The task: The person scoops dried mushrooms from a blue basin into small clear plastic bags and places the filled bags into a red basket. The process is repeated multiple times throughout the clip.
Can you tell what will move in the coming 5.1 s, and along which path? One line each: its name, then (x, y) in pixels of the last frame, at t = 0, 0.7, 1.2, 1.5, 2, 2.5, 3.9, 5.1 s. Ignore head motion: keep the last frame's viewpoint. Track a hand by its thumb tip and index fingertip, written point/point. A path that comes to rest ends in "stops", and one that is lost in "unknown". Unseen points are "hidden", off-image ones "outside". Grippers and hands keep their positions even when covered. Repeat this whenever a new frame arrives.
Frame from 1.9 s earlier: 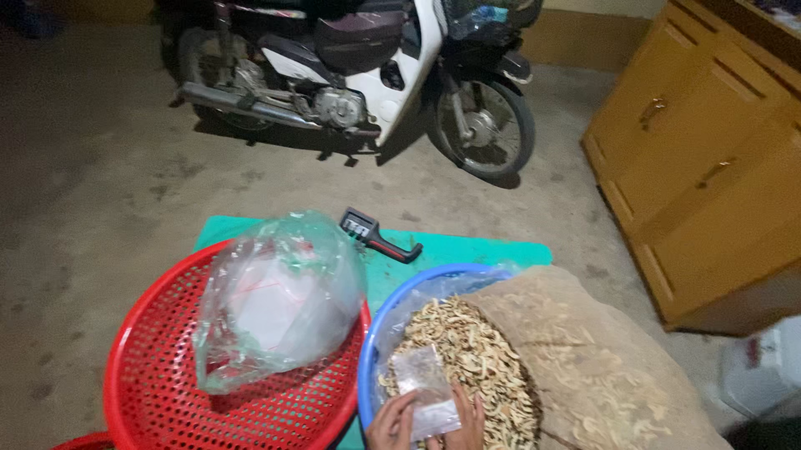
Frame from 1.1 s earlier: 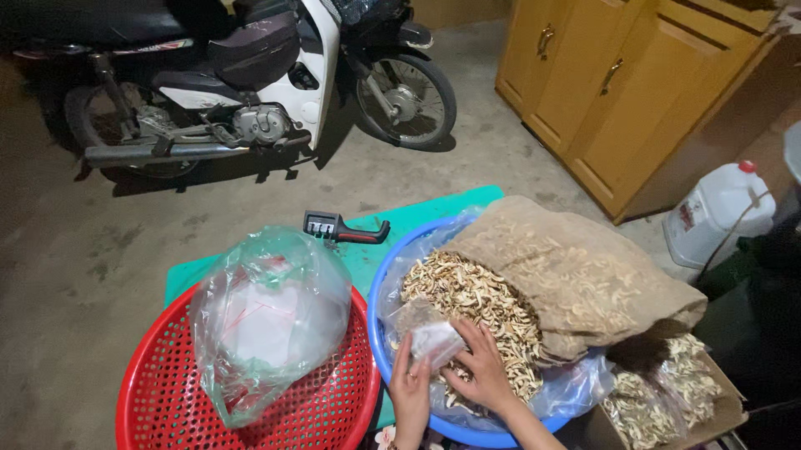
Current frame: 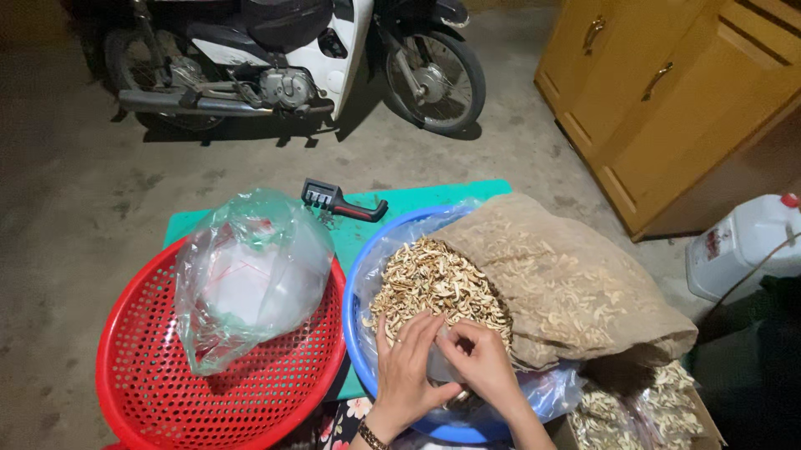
small clear plastic bag: (439, 361) (440, 351) (441, 353) (440, 354) (433, 355) (410, 334) (430, 323) (432, 326)
left hand: (460, 386)/(440, 316) (469, 386)/(438, 313) (467, 387)/(439, 314) (465, 385)/(439, 317) (461, 382)/(439, 319) (434, 354)/(411, 306) (445, 342)/(433, 291) (452, 344)/(427, 292)
right hand: (439, 339)/(450, 348) (454, 349)/(452, 345) (455, 350)/(451, 345) (458, 354)/(452, 344) (442, 347)/(446, 334) (463, 325)/(469, 306) (455, 324)/(450, 297) (447, 322)/(445, 299)

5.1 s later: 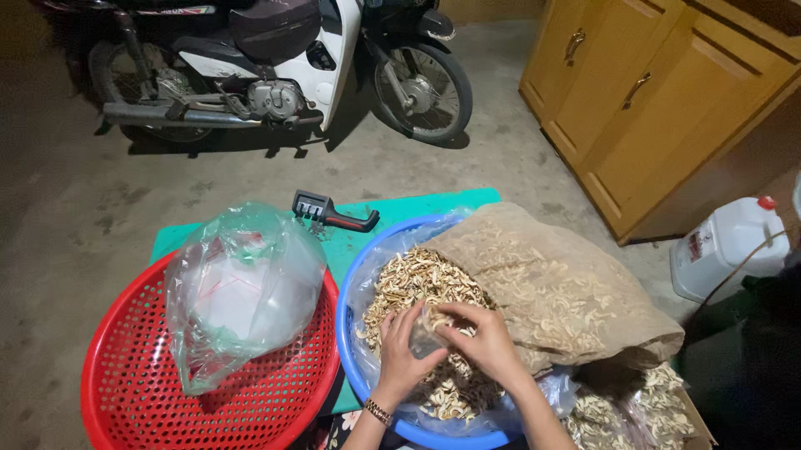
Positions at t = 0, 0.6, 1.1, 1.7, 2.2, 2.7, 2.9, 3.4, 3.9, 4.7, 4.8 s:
small clear plastic bag: (427, 335) (416, 331) (410, 333) (425, 331) (427, 328) (431, 328) (431, 331) (428, 331) (427, 336) (420, 333) (427, 333)
left hand: (447, 352)/(421, 301) (440, 347)/(410, 300) (434, 346)/(404, 303) (442, 352)/(418, 301) (446, 343)/(418, 299) (450, 341)/(421, 294) (455, 351)/(423, 299) (444, 346)/(415, 297) (441, 354)/(423, 301) (442, 348)/(408, 295) (443, 351)/(417, 296)
right hand: (442, 331)/(438, 308) (458, 311)/(441, 310) (453, 346)/(449, 327) (448, 337)/(440, 299) (455, 318)/(446, 304) (453, 323)/(440, 308) (453, 322)/(445, 304) (445, 339)/(441, 320) (430, 345)/(424, 338) (463, 325)/(460, 316) (456, 327)/(453, 320)

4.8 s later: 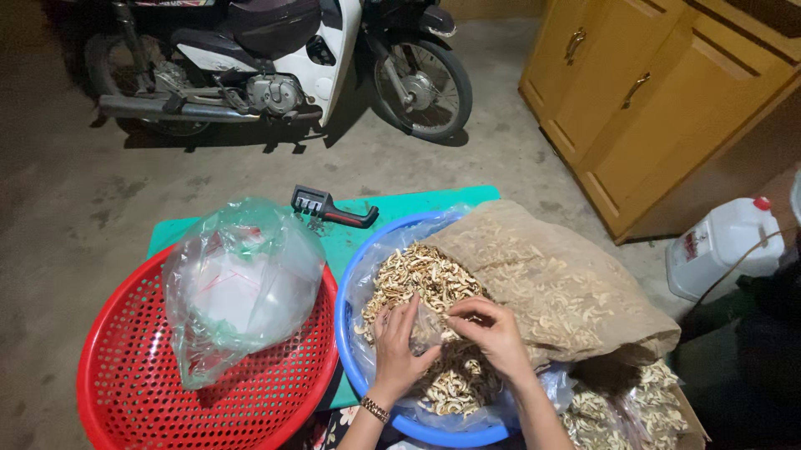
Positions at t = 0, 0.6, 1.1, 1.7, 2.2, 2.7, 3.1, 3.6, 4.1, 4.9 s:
small clear plastic bag: (425, 330) (430, 334) (432, 330) (433, 334) (429, 328) (417, 324) (409, 323) (395, 326) (297, 363) (272, 387)
left hand: (441, 348)/(416, 292) (446, 345)/(418, 292) (446, 348)/(422, 294) (442, 344)/(421, 295) (424, 341)/(381, 287) (417, 335)/(409, 316) (410, 332)/(410, 321) (394, 335)/(393, 318) (300, 364)/(290, 353) (256, 374)/(241, 364)
right hand: (455, 324)/(452, 317) (453, 327)/(446, 303) (448, 337)/(446, 302) (433, 343)/(430, 323) (461, 323)/(453, 316) (452, 335)/(444, 326) (450, 334)/(440, 319) (441, 338)/(432, 321) (471, 326)/(460, 321) (440, 326)/(446, 286)

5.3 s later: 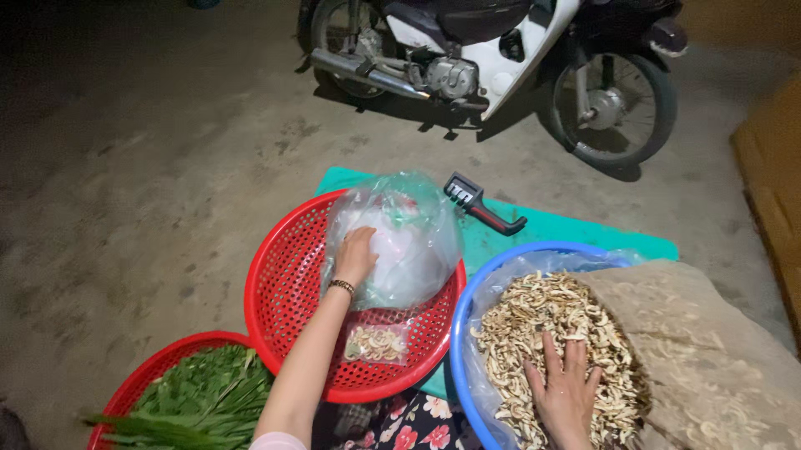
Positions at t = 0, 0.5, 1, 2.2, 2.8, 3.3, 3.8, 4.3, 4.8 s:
small clear plastic bag: hidden hidden (386, 253) (514, 368) (505, 358) (493, 364) (502, 369) (492, 348) (508, 356)
left hand: (378, 252)/(375, 226) (353, 238)/(354, 240) (386, 246)/(393, 247) (529, 403)/(528, 335) (522, 390)/(509, 326) (512, 387)/(504, 335) (515, 393)/(514, 345) (502, 368)/(492, 317) (519, 381)/(518, 326)
right hand: (527, 366)/(550, 334) (524, 366)/(545, 333) (540, 363)/(546, 355) (524, 377)/(521, 370) outside outside (525, 364)/(529, 344) (503, 402)/(514, 347) (549, 373)/(561, 346)

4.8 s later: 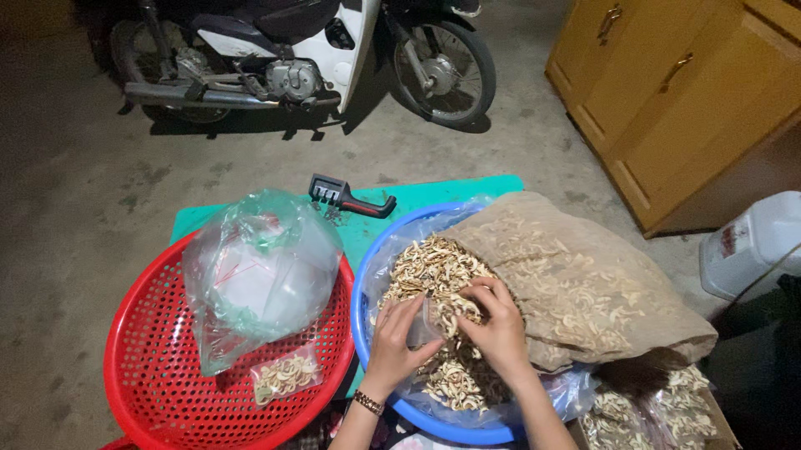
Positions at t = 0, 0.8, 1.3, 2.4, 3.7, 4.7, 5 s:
small clear plastic bag: (423, 325) (432, 334) (432, 342) (454, 331) (450, 321) (444, 319) (411, 317)
left hand: (440, 343)/(421, 295) (445, 353)/(432, 305) (445, 362)/(435, 310) (452, 342)/(451, 307) (455, 332)/(450, 304) (451, 335)/(448, 290) (445, 324)/(407, 284)
right hand: (460, 324)/(462, 296) (459, 343)/(458, 316) (455, 346)/(453, 328) (465, 333)/(466, 320) (460, 326)/(447, 329) (442, 327)/(434, 330) (462, 330)/(464, 308)

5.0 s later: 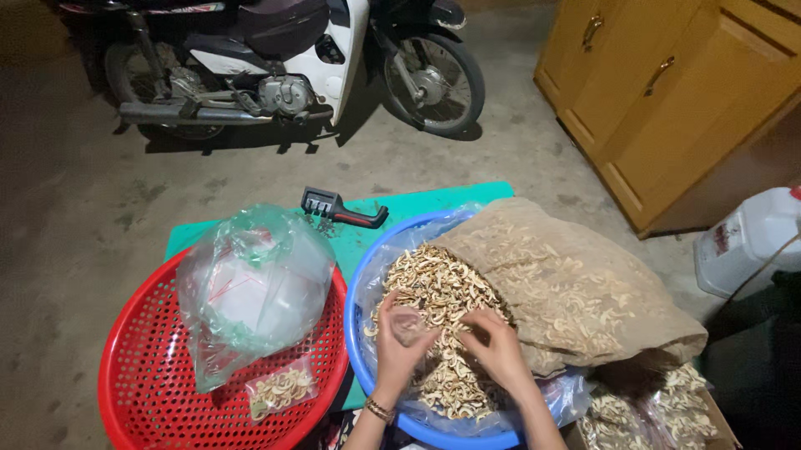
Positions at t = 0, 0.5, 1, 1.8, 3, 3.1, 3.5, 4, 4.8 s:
small clear plastic bag: (407, 326) (419, 337) (441, 337) (441, 333) (442, 334) (442, 333) (441, 336) (435, 326) (427, 327)
left hand: (441, 333)/(402, 294) (441, 349)/(418, 305) (451, 354)/(441, 299) (450, 349)/(444, 298) (458, 348)/(432, 291) (457, 347)/(432, 290) (458, 350)/(439, 292) (434, 341)/(423, 309) (416, 329)/(422, 319)
right hand: (458, 338)/(460, 316) (455, 333)/(455, 322) (455, 342)/(447, 315) (445, 342)/(441, 347) (466, 328)/(447, 328) (463, 327)/(445, 321) (437, 354)/(433, 343) (469, 324)/(458, 319) (468, 329)/(459, 319)

